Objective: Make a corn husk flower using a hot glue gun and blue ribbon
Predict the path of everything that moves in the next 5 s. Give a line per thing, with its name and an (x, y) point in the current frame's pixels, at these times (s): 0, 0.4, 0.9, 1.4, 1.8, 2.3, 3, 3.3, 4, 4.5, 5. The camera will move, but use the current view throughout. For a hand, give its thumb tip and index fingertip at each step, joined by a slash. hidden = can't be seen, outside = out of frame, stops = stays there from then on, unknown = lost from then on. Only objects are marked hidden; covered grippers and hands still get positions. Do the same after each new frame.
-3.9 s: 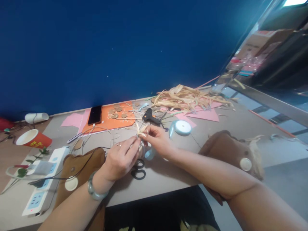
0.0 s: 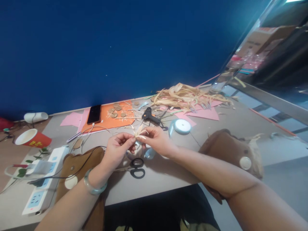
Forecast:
left hand: (137, 137)/(134, 141) (136, 138)/(134, 140) (133, 141)/(133, 140) (133, 144)/(135, 142) (137, 150)/(136, 141) (136, 150)/(138, 141) (136, 140)/(135, 140) (137, 143)/(135, 141) (136, 138)/(134, 142) (134, 140)/(135, 142) (134, 141)/(133, 140)
right hand: (135, 137)/(140, 140) (136, 138)/(140, 141) (135, 138)/(139, 142) (136, 142)/(137, 142) (136, 138)/(141, 143) (137, 140)/(140, 143) (138, 139)/(140, 143) (140, 142)/(139, 146) (138, 139)/(138, 141) stops

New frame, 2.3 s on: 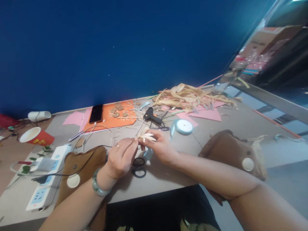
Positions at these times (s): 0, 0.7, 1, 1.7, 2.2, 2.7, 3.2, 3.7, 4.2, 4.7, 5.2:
corn husk flower: (144, 136) (143, 135) (142, 137) (138, 133) (137, 134) (137, 133) (136, 133) (136, 134) (136, 134) (138, 132) (140, 132)
light blue ribbon strip: (147, 153) (151, 152) (152, 153) (152, 152) (151, 153) (150, 154) (150, 154) (150, 154) (149, 154) (151, 152) (155, 154)
left hand: (138, 149)/(140, 141) (138, 140)/(136, 140) (139, 142)/(137, 141) (138, 138)/(135, 141) (136, 139)/(136, 142) (135, 141)/(135, 140) (136, 138)/(136, 138) (138, 139)/(136, 140) (140, 139)/(137, 141) (138, 138)/(135, 137) (139, 140)/(137, 145)

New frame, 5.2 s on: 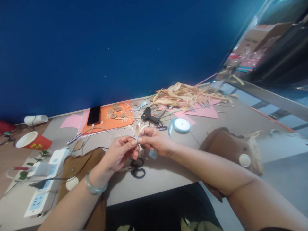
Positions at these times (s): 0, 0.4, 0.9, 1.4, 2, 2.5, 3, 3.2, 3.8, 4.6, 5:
corn husk flower: (137, 132) (137, 134) (140, 135) (139, 132) (137, 139) (136, 138) (137, 136) (136, 135) (134, 135) (127, 129) (127, 129)
light blue ribbon strip: (153, 154) (149, 152) (147, 153) (149, 151) (150, 154) (152, 154) (151, 153) (151, 154) (150, 153) (134, 139) (138, 135)
left hand: (137, 140)/(135, 145) (135, 140)/(133, 143) (133, 144)/(133, 146) (135, 146)/(137, 143) (138, 146)/(131, 145) (138, 144)/(133, 145) (138, 142)/(134, 145) (137, 141)/(133, 143) (136, 138)/(132, 141) (129, 132)/(126, 134) (130, 132)/(128, 135)
right hand: (137, 140)/(140, 139) (136, 139)/(140, 140) (136, 142)/(139, 142) (137, 138)/(141, 138) (138, 148)/(138, 147) (136, 146)/(140, 145) (136, 144)/(142, 143) (135, 143)/(142, 142) (137, 141)/(139, 143) (136, 138)/(143, 147) (141, 138)/(138, 134)

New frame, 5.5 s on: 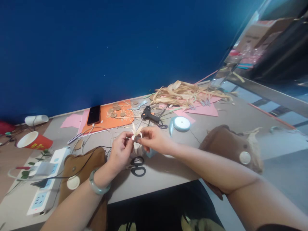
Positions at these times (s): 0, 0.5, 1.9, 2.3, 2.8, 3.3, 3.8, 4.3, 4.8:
corn husk flower: (136, 133) (137, 133) (139, 131) (139, 134) (141, 133) (141, 127) (137, 133) stops
left hand: (134, 137)/(134, 136) (136, 136)/(133, 136) (135, 139)/(133, 141) (135, 144)/(133, 145) (137, 150)/(139, 140) (136, 145)/(137, 140) (135, 137)/(138, 144) (135, 138)/(137, 140) (137, 137)/(134, 139)
right hand: (136, 140)/(139, 142) (134, 136)/(140, 140) (135, 136)/(141, 138) (134, 137)/(141, 141) (136, 137)/(140, 140) (138, 133)/(141, 134) (136, 139)/(139, 141) stops

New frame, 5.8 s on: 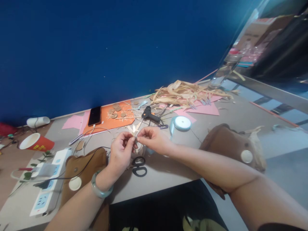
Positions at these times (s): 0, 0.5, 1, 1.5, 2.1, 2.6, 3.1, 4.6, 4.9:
light blue ribbon strip: (150, 151) (150, 151) (152, 152) (154, 154) (154, 153) (151, 154) (154, 152) stops
left hand: (135, 136)/(133, 138) (136, 137)/(133, 138) (136, 137)/(137, 139) (135, 143)/(136, 152) (137, 139)/(136, 144) (136, 138)/(136, 140) (134, 137)/(136, 141) (137, 141)/(133, 143) (135, 138)/(134, 140)

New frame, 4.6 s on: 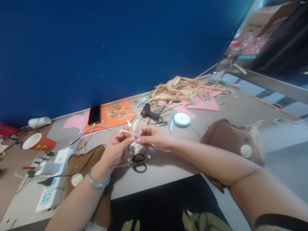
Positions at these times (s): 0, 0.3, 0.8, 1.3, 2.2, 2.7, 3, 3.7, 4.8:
light blue ribbon strip: (155, 149) (153, 149) (154, 149) (169, 136) (154, 152) (170, 135) (170, 135) (155, 151) (157, 147)

